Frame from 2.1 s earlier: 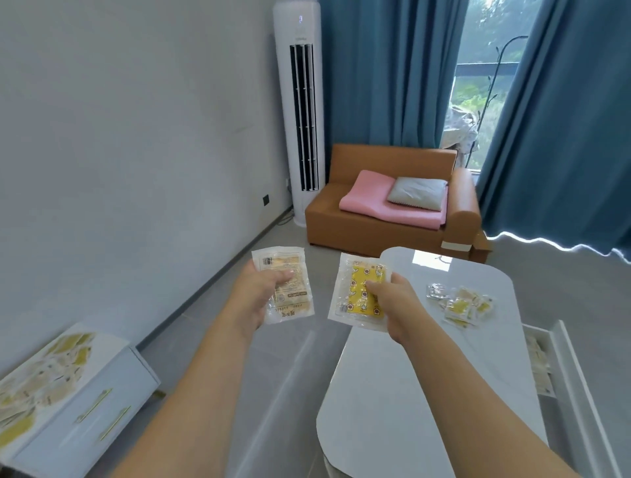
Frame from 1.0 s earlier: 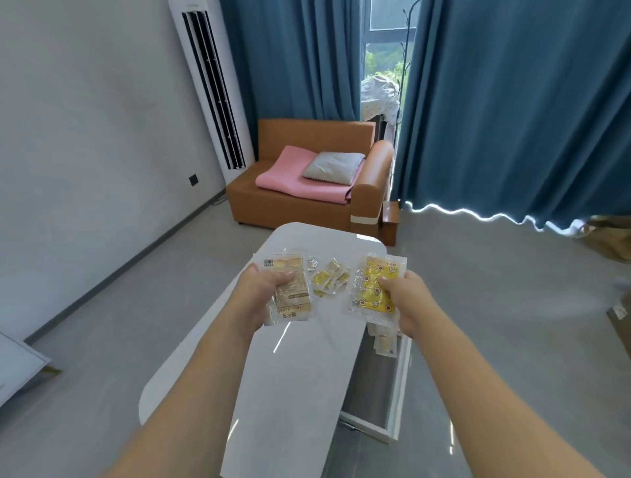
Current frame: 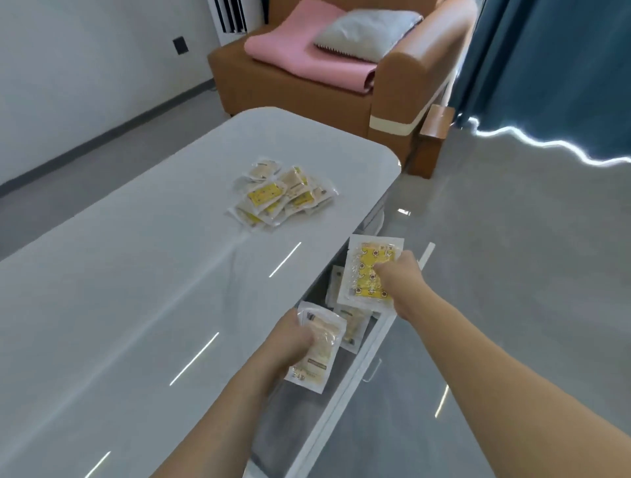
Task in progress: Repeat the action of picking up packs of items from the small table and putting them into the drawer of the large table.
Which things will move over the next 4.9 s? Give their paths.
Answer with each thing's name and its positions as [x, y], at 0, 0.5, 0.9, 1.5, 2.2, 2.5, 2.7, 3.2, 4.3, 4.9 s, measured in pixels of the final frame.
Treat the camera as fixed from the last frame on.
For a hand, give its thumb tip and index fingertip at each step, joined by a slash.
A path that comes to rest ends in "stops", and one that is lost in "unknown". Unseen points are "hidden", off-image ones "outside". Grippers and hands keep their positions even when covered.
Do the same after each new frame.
beige snack packs: [315, 347] [334, 388] [322, 386] [322, 386] [322, 386] hidden hidden hidden hidden hidden
yellow snack packs: [372, 272] [345, 309] [328, 322] [289, 354] [289, 354] hidden hidden hidden hidden hidden
left hand: [304, 340]/[323, 332] [327, 359]/[330, 352] [290, 359]/[287, 355] [284, 223]/[276, 209] unknown
right hand: [379, 269]/[388, 262] [357, 295]/[367, 278] unknown

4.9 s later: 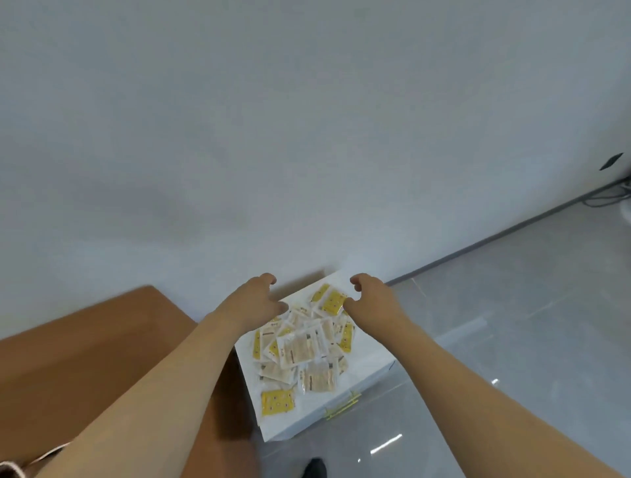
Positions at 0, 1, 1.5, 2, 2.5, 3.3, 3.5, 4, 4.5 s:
beige snack packs: [299, 347] [309, 342] [274, 331] [255, 336] [265, 343] [269, 339] [269, 317] [355, 168] hidden
yellow snack packs: [333, 303] [333, 302] [341, 295] [308, 351] [309, 350] [313, 333] [320, 309] [526, 175] hidden
left hand: [287, 303]/[273, 278] [303, 345]/[304, 333] [278, 329]/[277, 328] [259, 333]/[258, 330] [269, 342]/[268, 337] [275, 335]/[273, 330] [274, 313]/[273, 308] [363, 158]/[359, 147] unknown
right hand: [349, 299]/[352, 277] [326, 304]/[348, 298] [336, 295]/[347, 290] [305, 348]/[314, 346] [306, 345]/[320, 341] [307, 331]/[315, 325] [314, 307]/[323, 295] [518, 163]/[525, 155] unknown

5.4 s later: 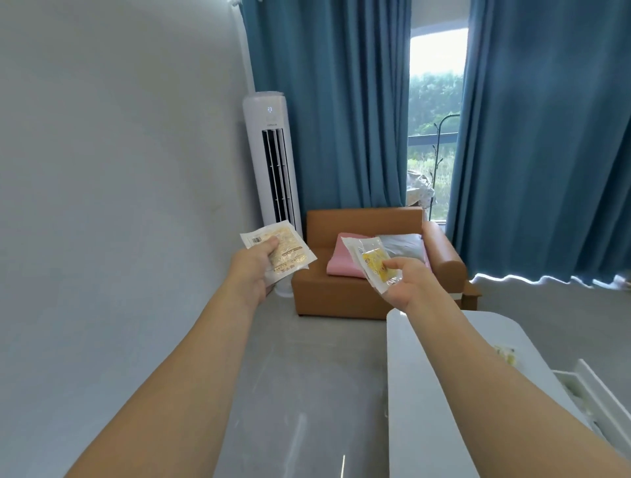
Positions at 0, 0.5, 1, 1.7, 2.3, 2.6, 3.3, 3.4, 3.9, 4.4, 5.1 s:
beige snack packs: [281, 250] [432, 251] outside outside outside outside outside outside outside outside hidden
yellow snack packs: [375, 262] outside outside outside outside outside outside outside outside outside hidden
left hand: [282, 243]/[280, 246] [415, 244]/[418, 246] [620, 257]/[599, 258] outside outside outside outside outside outside outside outside
right hand: [375, 268]/[374, 265] [515, 269]/[507, 270] outside outside outside [627, 394]/[622, 388] [605, 446]/[593, 436] [604, 454]/[592, 447] [630, 411]/[613, 403] outside outside

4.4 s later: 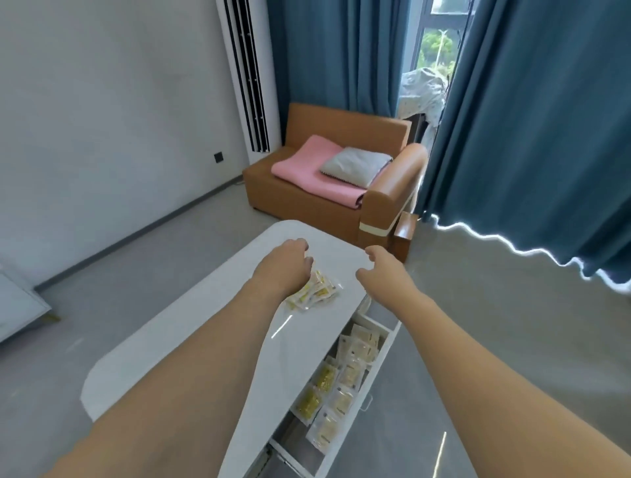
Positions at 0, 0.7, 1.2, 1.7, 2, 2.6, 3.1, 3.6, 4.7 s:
left hand: [308, 255]/[304, 247] [21, 175]/[10, 143] outside outside outside outside outside outside outside
right hand: [360, 270]/[366, 245] [118, 190]/[124, 170] outside outside outside outside outside outside outside

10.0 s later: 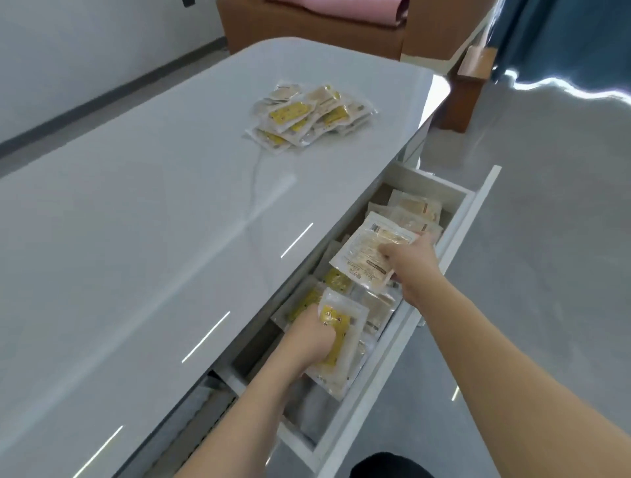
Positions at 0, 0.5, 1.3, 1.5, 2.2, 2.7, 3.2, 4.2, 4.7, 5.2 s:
yellow snack packs: [336, 333] [315, 385] [308, 386] [308, 386] [308, 386] hidden hidden hidden hidden hidden
beige snack packs: [374, 251] [323, 296] [302, 322] [297, 329] [297, 329] hidden hidden hidden hidden hidden
left hand: [319, 333]/[332, 330] [309, 380]/[313, 373] [302, 289]/[296, 295] [278, 83]/[260, 107] unknown
right hand: [379, 249]/[408, 233] [332, 291]/[348, 266] [341, 276]/[347, 255] [377, 89]/[387, 68] unknown

